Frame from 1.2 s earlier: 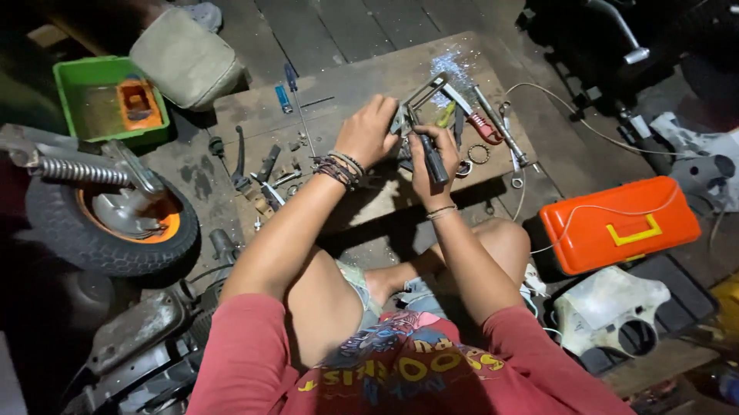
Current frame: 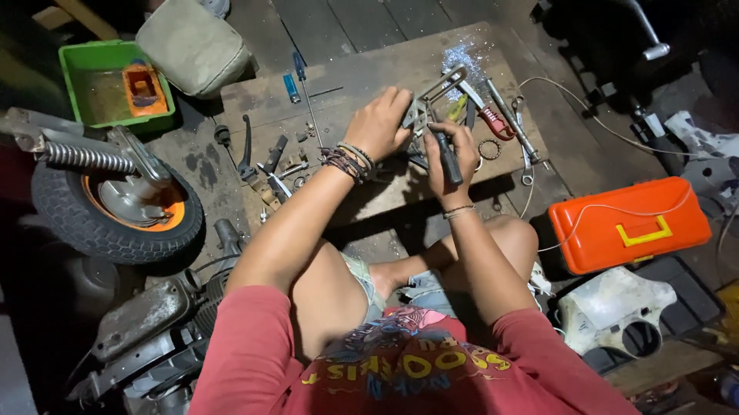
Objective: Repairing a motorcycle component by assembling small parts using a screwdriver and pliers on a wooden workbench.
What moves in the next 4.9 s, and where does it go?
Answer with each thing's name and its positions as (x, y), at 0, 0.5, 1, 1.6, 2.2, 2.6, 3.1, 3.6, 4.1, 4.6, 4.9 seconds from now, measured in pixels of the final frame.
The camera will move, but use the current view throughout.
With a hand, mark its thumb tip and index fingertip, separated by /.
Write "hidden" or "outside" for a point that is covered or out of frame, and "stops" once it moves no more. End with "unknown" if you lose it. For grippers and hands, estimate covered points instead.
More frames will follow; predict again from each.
gray slotted metal bracket: (423, 103) (414, 101) (390, 98) (388, 77) (440, 88) (436, 102) (395, 120) (395, 109) (398, 118) (401, 120) (405, 119)
black-handled screwdriver: (445, 150) (458, 164) (452, 175) (470, 147) (480, 95) (474, 108) (430, 142) (502, 139) (470, 157) (444, 148) (446, 149)
left hand: (403, 129)/(404, 97) (396, 124)/(394, 95) (366, 114)/(380, 81) (377, 87)/(378, 57) (411, 125)/(437, 115) (392, 96)/(382, 67) (385, 92)/(385, 74) (378, 88)/(376, 64) (383, 96)/(381, 81) (387, 105)/(376, 74) (388, 105)/(388, 74)
right hand: (427, 133)/(433, 128) (441, 146)/(439, 143) (436, 165)/(436, 159) (460, 144)/(446, 143) (454, 96)/(442, 95) (450, 106)/(447, 110) (408, 141)/(403, 129) (491, 120)/(467, 115) (444, 138)/(446, 121) (422, 133)/(429, 112) (424, 136)/(431, 115)

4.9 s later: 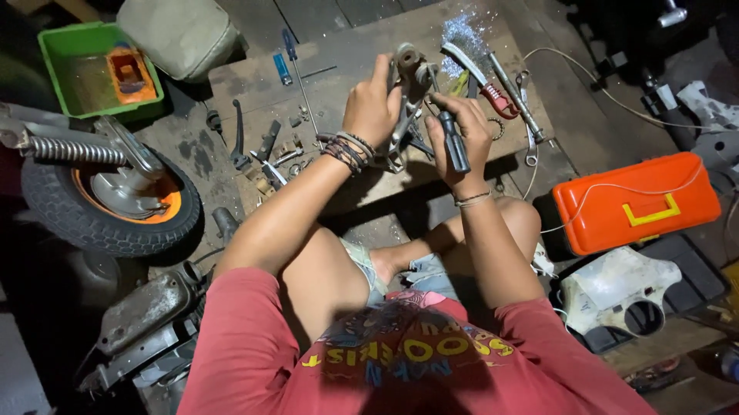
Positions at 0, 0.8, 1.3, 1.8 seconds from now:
right hand: (428, 121)/(435, 99) (428, 116)/(432, 99) (437, 116)/(438, 99) (445, 112)/(445, 97)

